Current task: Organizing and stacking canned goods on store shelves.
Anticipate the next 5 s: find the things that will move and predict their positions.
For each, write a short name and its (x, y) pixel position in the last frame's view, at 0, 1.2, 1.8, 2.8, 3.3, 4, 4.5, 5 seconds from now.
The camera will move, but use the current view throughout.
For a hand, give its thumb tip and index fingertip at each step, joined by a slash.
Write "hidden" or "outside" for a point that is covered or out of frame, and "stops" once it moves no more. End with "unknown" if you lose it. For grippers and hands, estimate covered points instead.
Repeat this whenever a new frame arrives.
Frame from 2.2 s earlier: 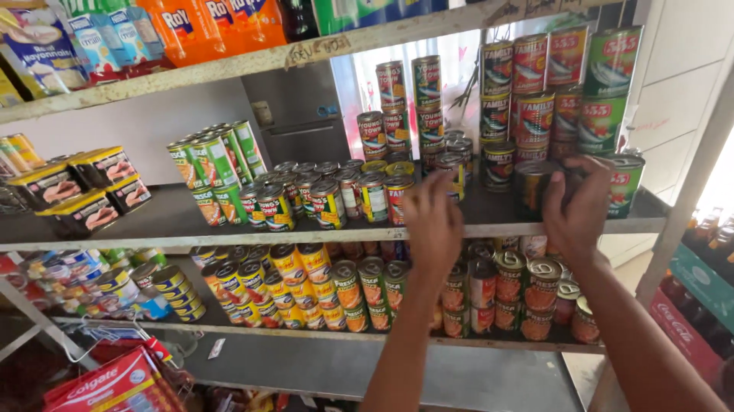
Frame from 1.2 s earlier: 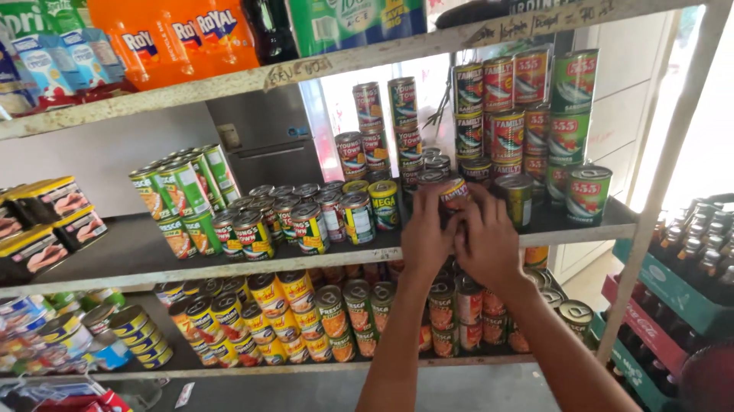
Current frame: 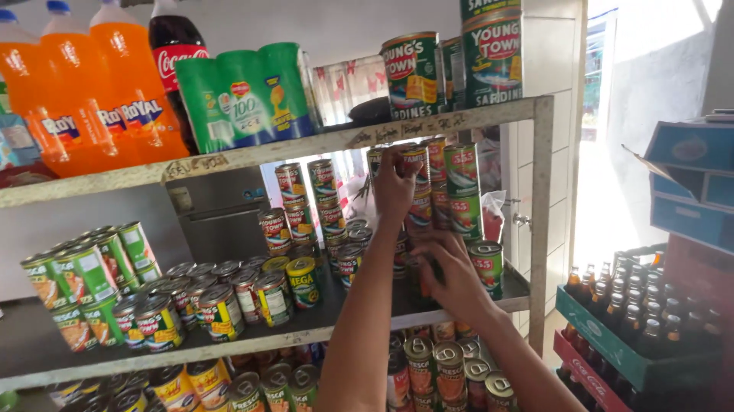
dark olive can with white label: (427, 272) (381, 262) (375, 274) stops
green Young's Town sardine can: (350, 267) (350, 267) (350, 267) (363, 206) (353, 223) (353, 220) (355, 221) (345, 263)
green Young's Town sardine can: (273, 300) (273, 300) (263, 298) (347, 263) (351, 263) (352, 263) (356, 265) (355, 254)
left hand: (420, 163)/(402, 150) (337, 268)/(333, 241) (279, 305)/(264, 274) (361, 290)/(350, 256) (365, 294)/(359, 261) (362, 293)/(358, 261) (363, 295)/(358, 263) (360, 281)/(320, 243)
right hand: (421, 260)/(416, 250) (374, 275)/(387, 248) (304, 298)/(291, 262) (346, 221)/(372, 186) (344, 238)/(357, 202) (347, 234)/(353, 197) (350, 233)/(355, 197) (347, 276)/(342, 244)

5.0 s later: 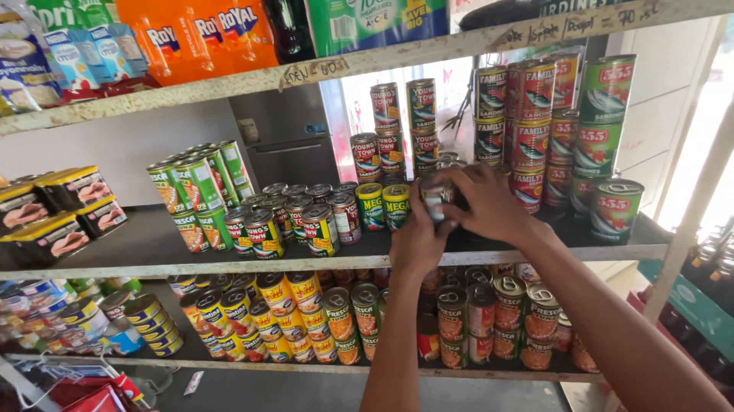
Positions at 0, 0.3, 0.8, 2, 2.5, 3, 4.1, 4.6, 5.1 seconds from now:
dark olive can with white label: (478, 211) (480, 211) (523, 208) stops
green Young's Town sardine can: (437, 199) (445, 212) (446, 210) (443, 215) (442, 212) (442, 211) (441, 210) (423, 193) (423, 193)
green Young's Town sardine can: (449, 191) (451, 183) (451, 183) (438, 172) (441, 167) (440, 168) (435, 167) (416, 158) (416, 158)
left hand: (454, 219)/(412, 176) (458, 232)/(431, 187) (465, 222)/(425, 183) (458, 222)/(426, 206) (456, 221)/(423, 201) (452, 224)/(420, 194) (446, 229)/(408, 178) (455, 228)/(446, 205) (449, 230)/(430, 201)
right hand: (442, 212)/(439, 178) (481, 216)/(487, 184) (515, 189)/(522, 179) (434, 178)/(417, 142) (428, 186)/(453, 135) (432, 200)/(436, 184) (437, 221)/(444, 183) (449, 211)/(451, 181) (463, 177)/(466, 172)

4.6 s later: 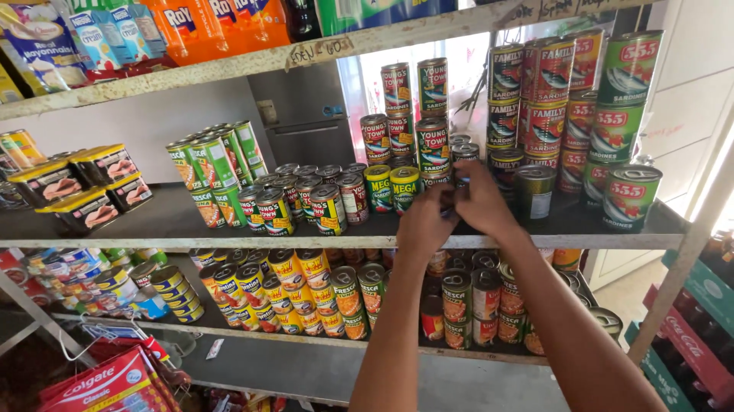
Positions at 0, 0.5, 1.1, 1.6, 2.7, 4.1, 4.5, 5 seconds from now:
green Young's Town sardine can: (464, 160) (457, 166) (441, 195) (437, 194) (439, 193) (440, 188) (457, 195) (456, 196)
green Young's Town sardine can: (460, 142) (458, 149) (457, 156) (457, 160) (473, 120) (418, 96) stops
left hand: (458, 213)/(451, 190) (453, 216)/(436, 187) (449, 201)/(429, 173) (444, 202)/(440, 174) (441, 200)/(435, 173) (435, 203)/(424, 170) (428, 209)/(422, 178) (371, 215)/(378, 193)
right hand: (455, 197)/(458, 166) (472, 163)/(475, 158) (455, 153)/(451, 155) (464, 143)/(465, 142) (467, 144)/(478, 93) (441, 204)/(437, 171) (443, 199)/(472, 167) (455, 180)/(474, 172)

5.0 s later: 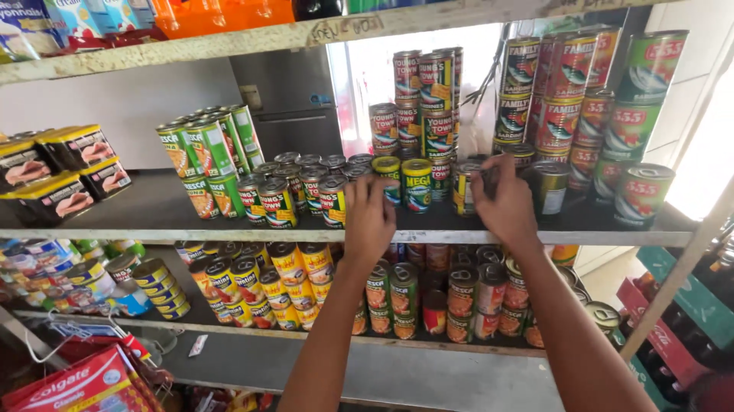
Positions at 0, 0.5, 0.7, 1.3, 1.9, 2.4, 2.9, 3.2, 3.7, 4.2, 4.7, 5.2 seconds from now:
green Young's Town sardine can: (468, 189) (462, 187) (461, 191) (448, 201) (451, 200) (449, 203) (453, 203) (446, 204) (446, 204) (446, 204) (453, 202) (456, 208)
green Young's Town sardine can: (333, 201) (329, 199) (327, 198) (412, 141) (452, 148) (451, 149) (448, 149) (448, 156) stops
green Young's Town sardine can: (314, 191) (314, 191) (314, 191) (314, 191) (314, 191) (314, 191) (314, 191) (314, 191) (314, 191) (317, 180) (476, 83) (445, 94)
left hand: (384, 206)/(395, 183) (347, 197)/(337, 166) (343, 212)/(326, 182) (433, 142)/(405, 121) (474, 160)/(444, 116) (462, 167)/(431, 153) (460, 176)/(428, 141) (400, 215)/(378, 175) (335, 232)/(330, 229) (333, 230)/(326, 227) (463, 191)/(412, 154) (461, 180)/(445, 163)
right hand: (474, 172)/(492, 165) (467, 168)/(489, 162) (440, 185)/(480, 155) (442, 215)/(455, 169) (445, 213)/(458, 175) (448, 212)/(458, 187) (466, 180)/(472, 159) (494, 175)/(491, 175) (318, 196)/(309, 178) (317, 195)/(318, 178) (467, 99)/(496, 71) (441, 95)/(459, 60)

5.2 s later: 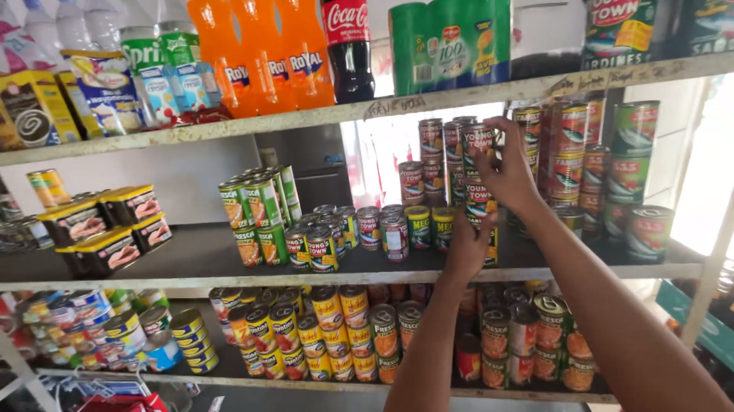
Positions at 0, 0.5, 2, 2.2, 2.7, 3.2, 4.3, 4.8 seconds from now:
green and yellow Mega sardine can: (445, 229) (445, 229) (450, 229) (450, 230) (445, 230) (445, 233) (445, 244) (468, 247)
left hand: (492, 216)/(474, 204) (492, 214)/(469, 201) (461, 228)/(448, 202) (454, 238)/(446, 215) (448, 233)/(442, 221) (455, 234)/(445, 221) (453, 247)/(445, 231) (435, 240)/(428, 216)
right hand: (473, 150)/(487, 124) (482, 162)/(493, 144) (475, 250)/(489, 222) (477, 244)/(495, 216) (466, 242)/(486, 220) (466, 244)/(484, 231) (479, 222)/(509, 200) (462, 247)/(473, 228)

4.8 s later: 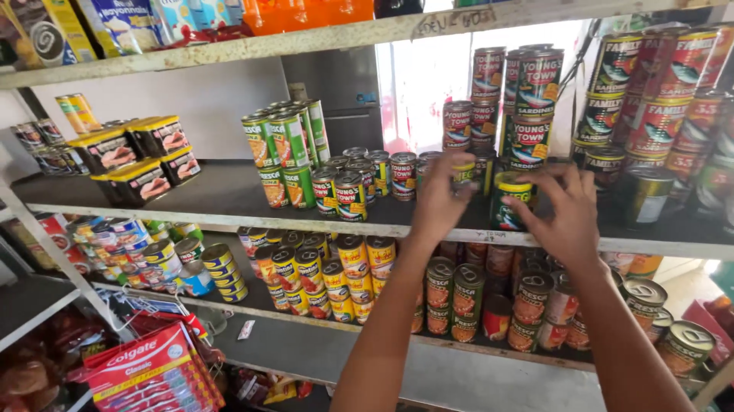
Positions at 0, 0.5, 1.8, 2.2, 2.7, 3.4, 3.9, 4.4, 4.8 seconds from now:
green and yellow Mega sardine can: (461, 174) (456, 181) (513, 153) (512, 155) (508, 147) stops
left hand: (474, 189)/(470, 160) (419, 190)/(418, 160) (518, 142)/(507, 125) (517, 156)/(507, 123) (521, 174)/(488, 142) (518, 182)/(500, 162) (524, 184)/(489, 166) (504, 177)/(495, 165) (505, 177)/(494, 165)
right hand: (506, 200)/(524, 179) (505, 201)/(540, 178) (503, 206)/(538, 172) (502, 209)/(537, 174) (507, 207)/(526, 184) (502, 216)/(521, 199) (502, 217)/(524, 203) stops

